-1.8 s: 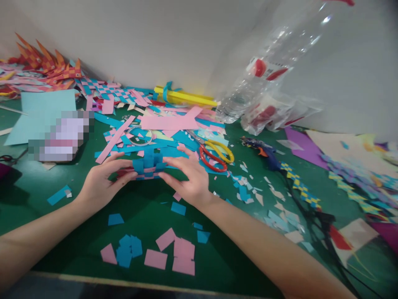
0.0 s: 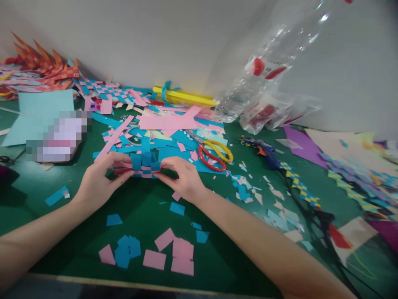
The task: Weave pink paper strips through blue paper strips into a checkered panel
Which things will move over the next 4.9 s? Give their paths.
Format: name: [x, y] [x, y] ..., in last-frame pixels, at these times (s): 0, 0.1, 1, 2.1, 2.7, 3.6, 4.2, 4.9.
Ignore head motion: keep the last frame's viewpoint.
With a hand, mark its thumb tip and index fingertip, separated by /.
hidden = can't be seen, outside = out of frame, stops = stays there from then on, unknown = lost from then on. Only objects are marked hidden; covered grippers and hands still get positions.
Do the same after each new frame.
pink and blue woven paper panel: [144, 165] [144, 166] [144, 166] [146, 169] [152, 176] [145, 164] stops
left hand: [132, 171]/[130, 163] [132, 171]/[130, 164] [133, 171]/[129, 164] [134, 173]/[132, 173] [136, 183]/[143, 183] [127, 169]/[131, 169] [130, 168]/[131, 167] [130, 168]/[134, 167]
right hand: [155, 175]/[157, 168] [155, 175]/[157, 167] [156, 176]/[157, 171] [181, 147]/[176, 150] [152, 177]/[148, 174] [158, 169]/[156, 167] [157, 169]/[158, 170] [157, 171]/[160, 168]

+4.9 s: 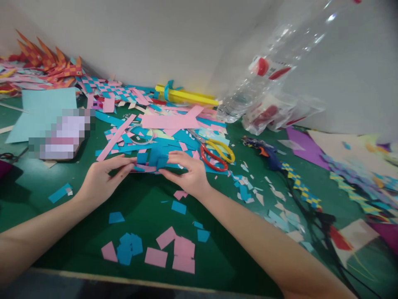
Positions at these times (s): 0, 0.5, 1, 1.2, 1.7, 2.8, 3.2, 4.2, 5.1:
pink and blue woven paper panel: [149, 164] [152, 171] [157, 154] [158, 153] [166, 148] [159, 157] [159, 158] stops
left hand: [132, 167]/[137, 166] [135, 169]/[141, 164] [142, 179]/[142, 171] [150, 179]/[148, 171] [159, 160]/[158, 160] [151, 156]/[154, 158] [151, 154]/[154, 159] [155, 160]/[159, 162] [158, 162]/[161, 160]
right hand: [159, 170]/[162, 167] [154, 176]/[153, 167] [159, 162]/[163, 161] [161, 164]/[163, 159] [167, 156]/[169, 153] [167, 158]/[166, 159] [167, 158]/[165, 158] [160, 164]/[163, 159] [163, 160]/[163, 159]

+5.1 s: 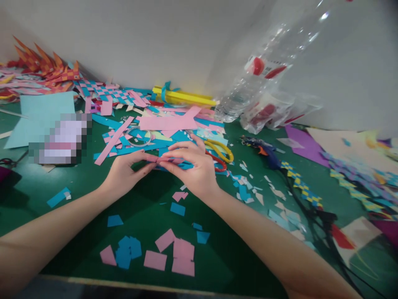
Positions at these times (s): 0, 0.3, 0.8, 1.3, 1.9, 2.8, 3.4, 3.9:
pink and blue woven paper panel: [159, 162] [159, 162] [161, 168] [161, 170] [161, 157] [157, 155] [157, 157] [154, 162]
left hand: [155, 164]/[158, 162] [156, 163]/[159, 162] [159, 169]/[162, 170] [161, 172]/[163, 175] [151, 156]/[154, 158] [138, 151]/[147, 152] [138, 153]/[148, 153] [158, 169]/[154, 149]
right hand: [161, 162]/[160, 161] [159, 162]/[159, 161] [156, 167]/[155, 165] [157, 168]/[154, 168] [164, 159]/[167, 150] [166, 160]/[165, 159] [167, 159]/[165, 159] [165, 165]/[163, 165]

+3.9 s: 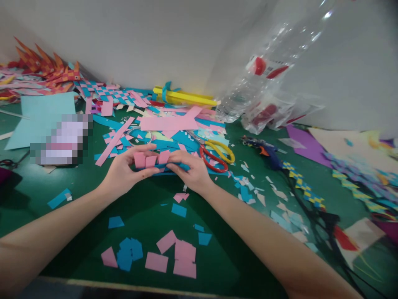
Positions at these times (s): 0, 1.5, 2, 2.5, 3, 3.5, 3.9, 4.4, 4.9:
pink and blue woven paper panel: [155, 163] [155, 158] [158, 156] [157, 157] [157, 157] [158, 158] [160, 154] [148, 148] [162, 152]
left hand: [160, 170]/[155, 149] [155, 158]/[152, 154] [149, 155]/[150, 155] [148, 154]/[149, 156] [144, 152]/[149, 155] [147, 153]/[149, 155] [154, 158]/[154, 150] [148, 154]/[144, 150] [133, 142]/[130, 134]
right hand: [167, 165]/[164, 166] [166, 163]/[163, 164] [167, 161]/[165, 160] [167, 161]/[163, 161] [164, 165]/[164, 162] [164, 167]/[165, 165] [166, 162]/[169, 159] [158, 176]/[161, 152] [170, 160]/[173, 159]

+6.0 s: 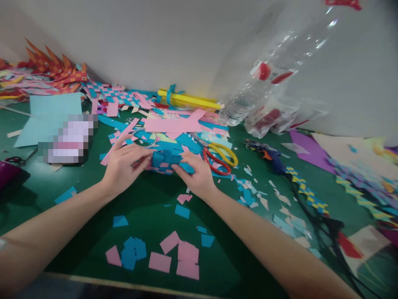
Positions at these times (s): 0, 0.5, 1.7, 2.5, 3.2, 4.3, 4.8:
pink and blue woven paper panel: [163, 159] [163, 159] [163, 157] [162, 157] [164, 157] [168, 160] [172, 160]
left hand: [149, 157]/[155, 157] [159, 166]/[156, 165] [154, 158]/[149, 162] [153, 158]/[150, 157] [148, 156]/[150, 156] [158, 162]/[159, 162] [157, 163]/[159, 164]
right hand: [172, 166]/[175, 168] [172, 166]/[172, 166] [169, 168]/[167, 164] [173, 165]/[169, 164] [172, 163]/[174, 157] [172, 160]/[174, 156] [172, 164]/[172, 152]

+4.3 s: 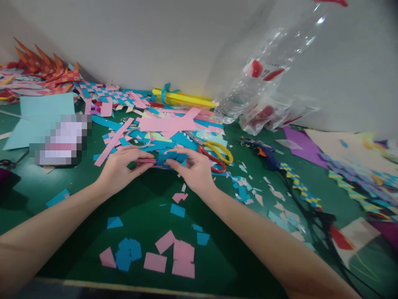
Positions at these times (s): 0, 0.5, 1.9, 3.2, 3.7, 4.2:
pink and blue woven paper panel: [162, 159] [166, 159] [170, 165] [156, 157] [155, 158] [155, 160]
left hand: [151, 162]/[153, 162] [151, 163]/[153, 164] [157, 169]/[159, 161] [146, 156]/[141, 158] [151, 160]/[144, 156] [149, 160]/[146, 159]
right hand: [166, 160]/[168, 156] [165, 163]/[165, 151] [166, 161]/[164, 159] [164, 164]/[164, 156] [164, 167]/[162, 163] [161, 171]/[156, 169]

